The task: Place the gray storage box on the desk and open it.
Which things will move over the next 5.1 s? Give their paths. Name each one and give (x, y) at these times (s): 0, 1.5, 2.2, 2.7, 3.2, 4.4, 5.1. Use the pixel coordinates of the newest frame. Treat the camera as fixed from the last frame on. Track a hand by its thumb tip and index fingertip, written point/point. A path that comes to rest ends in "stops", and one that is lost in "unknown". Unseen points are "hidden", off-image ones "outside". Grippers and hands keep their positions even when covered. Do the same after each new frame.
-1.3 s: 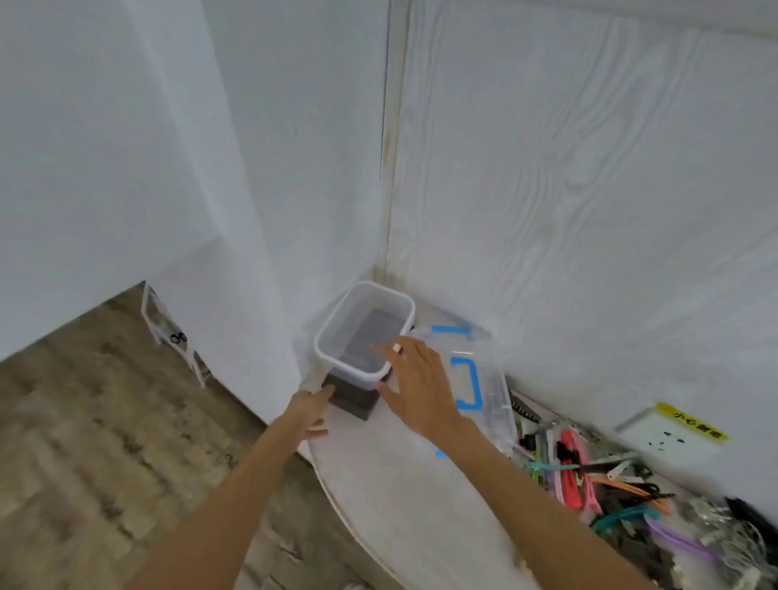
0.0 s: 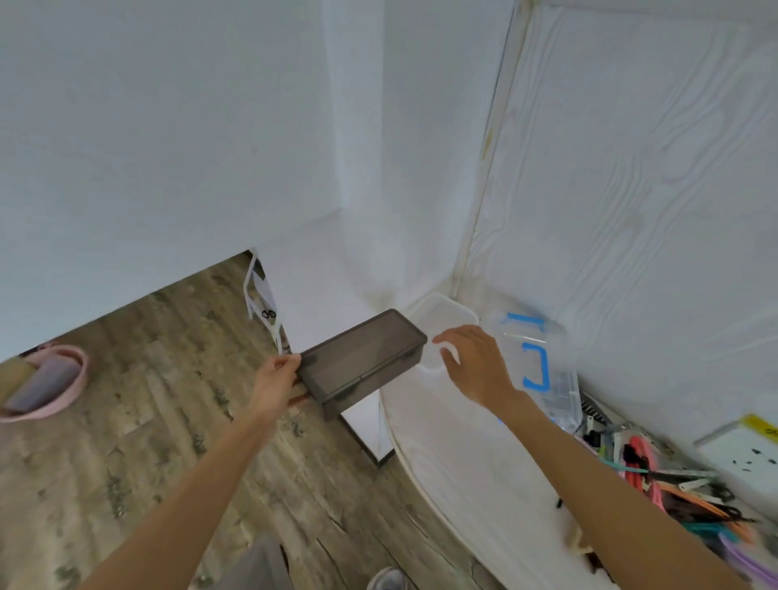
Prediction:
gray translucent storage box: (361, 360) outside outside outside outside outside outside
left hand: (297, 355)/(302, 358) outside outside outside outside outside outside
right hand: (443, 347)/(436, 339) outside outside outside outside outside outside

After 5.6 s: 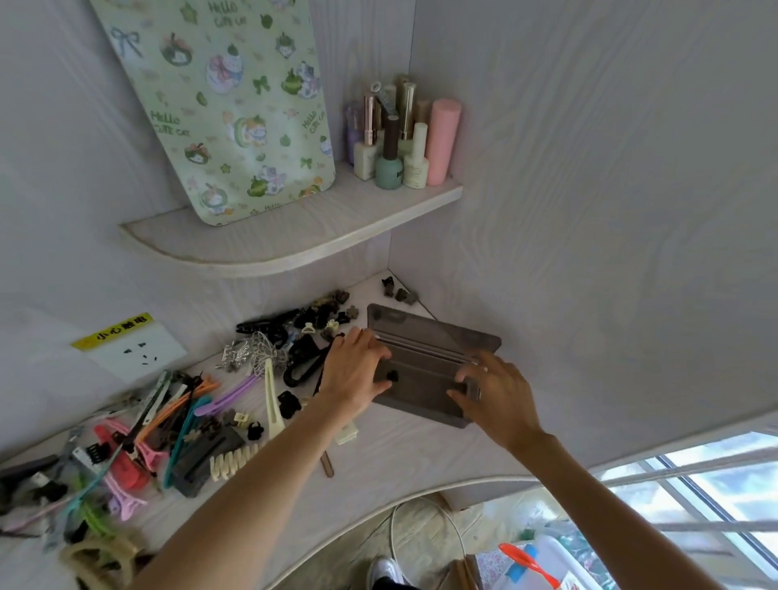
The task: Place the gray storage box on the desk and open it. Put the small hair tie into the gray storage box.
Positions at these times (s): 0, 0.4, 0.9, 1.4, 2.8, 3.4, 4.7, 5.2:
gray translucent storage box: (425, 371) (405, 397) stops
tiny black claw clip: (391, 376) (363, 400) (363, 400) (363, 400) (363, 400) hidden hidden hidden
left hand: (400, 374)/(392, 346) (384, 423)/(367, 334) (353, 298)/(358, 288) (352, 301)/(355, 297) (326, 370)/(335, 343) (343, 361)/(339, 346) (295, 330)/(304, 304) (298, 328)/(298, 315)
right hand: (449, 401)/(461, 388) (423, 357)/(445, 343) (401, 305)/(399, 278) (386, 303)/(387, 302) (360, 306)/(353, 302) (372, 343)/(373, 334) (318, 344)/(305, 312) (323, 317)/(316, 310)

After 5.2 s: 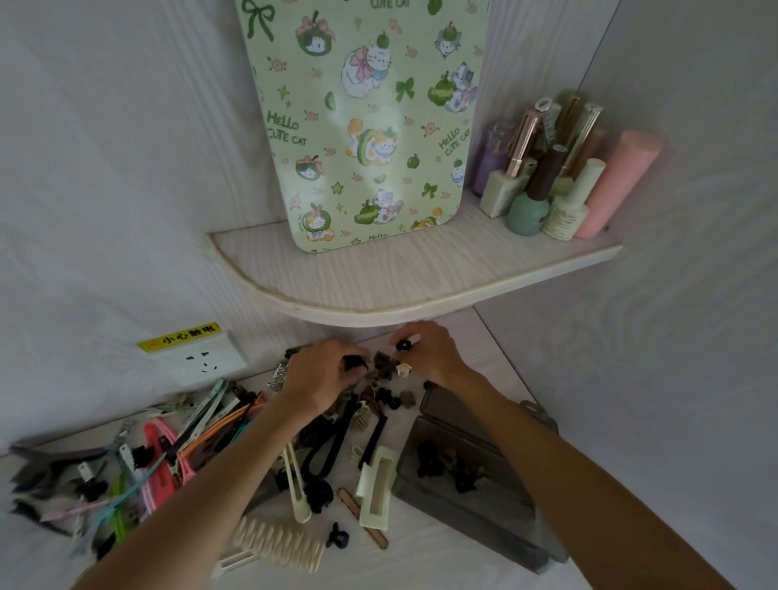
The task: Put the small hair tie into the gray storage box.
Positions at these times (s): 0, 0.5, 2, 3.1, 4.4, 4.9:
small cream flower clip: (404, 369) (481, 459) (528, 478) stops
left hand: (368, 365)/(370, 348) (442, 459)/(451, 427) (413, 442)/(413, 434) (329, 465)/(343, 449) (358, 396)/(357, 379) (433, 477)/(438, 444)
right hand: (396, 355)/(390, 345) (466, 439)/(460, 419) (434, 400)/(425, 390) (406, 453)/(391, 441) (408, 436)/(412, 413) (453, 483)/(452, 459)

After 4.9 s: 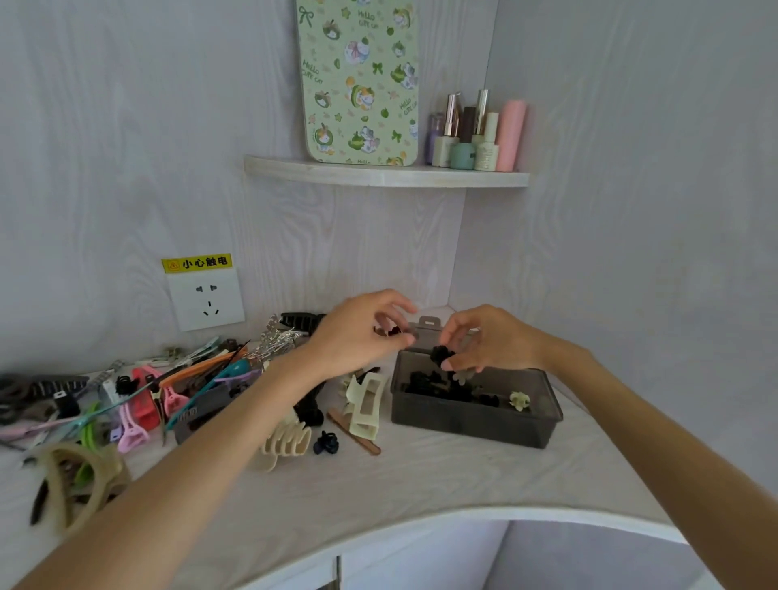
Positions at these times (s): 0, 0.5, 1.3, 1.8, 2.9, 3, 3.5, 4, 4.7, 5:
gray translucent storage box: (474, 399) (474, 399) (474, 399) (474, 399) (474, 399) (474, 399) (474, 399) (474, 399) (435, 345) (441, 346)
left hand: (418, 338)/(420, 312) (365, 369)/(369, 354) (355, 334)/(350, 336) (421, 351)/(431, 337) (334, 367)/(334, 339) (328, 360)/(330, 343) (318, 343)/(319, 332) (424, 376)/(432, 351) (307, 369)/(333, 354) (312, 390)/(326, 381)
right hand: (440, 366)/(437, 349) (406, 318)/(390, 318) (363, 325)/(367, 313) (431, 345)/(428, 341) (356, 361)/(342, 339) (345, 363)/(341, 343) (350, 348)/(354, 334) (438, 380)/(419, 334) (413, 366)/(393, 337) (333, 374)/(319, 374)

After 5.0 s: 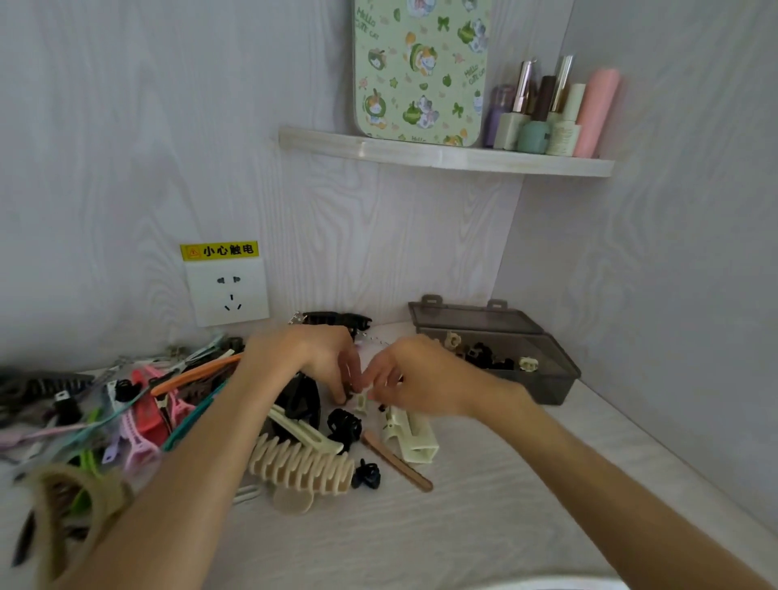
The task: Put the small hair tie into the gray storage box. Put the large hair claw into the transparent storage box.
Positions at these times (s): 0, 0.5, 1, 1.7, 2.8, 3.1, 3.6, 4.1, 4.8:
large beige toothed hair claw: (301, 467) (301, 467) (301, 467) (301, 467) (339, 358) (386, 369) (374, 366) stops
long cream sectioning clip: (304, 431) (304, 431) (304, 431) (304, 431) (304, 431) (304, 431) (304, 431) (302, 447) (372, 455)
small black looped claw clip: (367, 474) hidden hidden hidden (363, 449) (388, 446) hidden hidden hidden
round black claw clip: (344, 426) (344, 426) (342, 414) (481, 335) hidden hidden hidden hidden hidden
tiny cream claw clip: (362, 397) (363, 406) (391, 385) (515, 319) hidden hidden hidden hidden hidden
left hand: (346, 404)/(361, 393) (336, 400)/(350, 393) (366, 436)/(361, 419) (502, 343)/(506, 325) (351, 370)/(353, 343) (384, 379)/(380, 349) (271, 456)/(259, 436) (190, 456)/(211, 450) (243, 450)/(251, 390)
right hand: (374, 390)/(356, 388) (372, 391)/(370, 372) (375, 382)/(387, 374) (512, 317)/(508, 312) (355, 460)/(340, 421) (385, 453)/(369, 433) (442, 339)/(443, 333) (282, 447)/(293, 415) (251, 427)/(243, 398)

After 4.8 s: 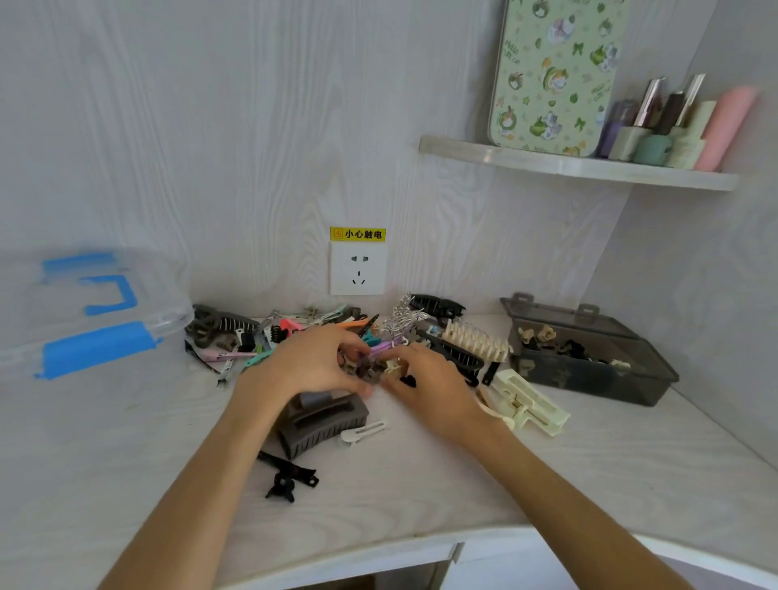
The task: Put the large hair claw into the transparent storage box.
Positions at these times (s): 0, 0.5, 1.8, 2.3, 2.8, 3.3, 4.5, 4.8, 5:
left hand: (375, 390)/(377, 348) (377, 376)/(378, 347) (457, 338)/(480, 307) (349, 345)/(367, 343) (410, 326)/(422, 325) (416, 340)/(411, 324) (414, 321)/(411, 317) (555, 299)/(552, 295) (581, 332)/(582, 322)
right hand: (379, 375)/(371, 352) (394, 359)/(398, 350) (558, 335)/(537, 327) (363, 364)/(372, 355) (451, 302)/(433, 299) (412, 334)/(416, 326) (535, 307)/(541, 300) (594, 319)/(606, 305) (607, 350)/(595, 319)

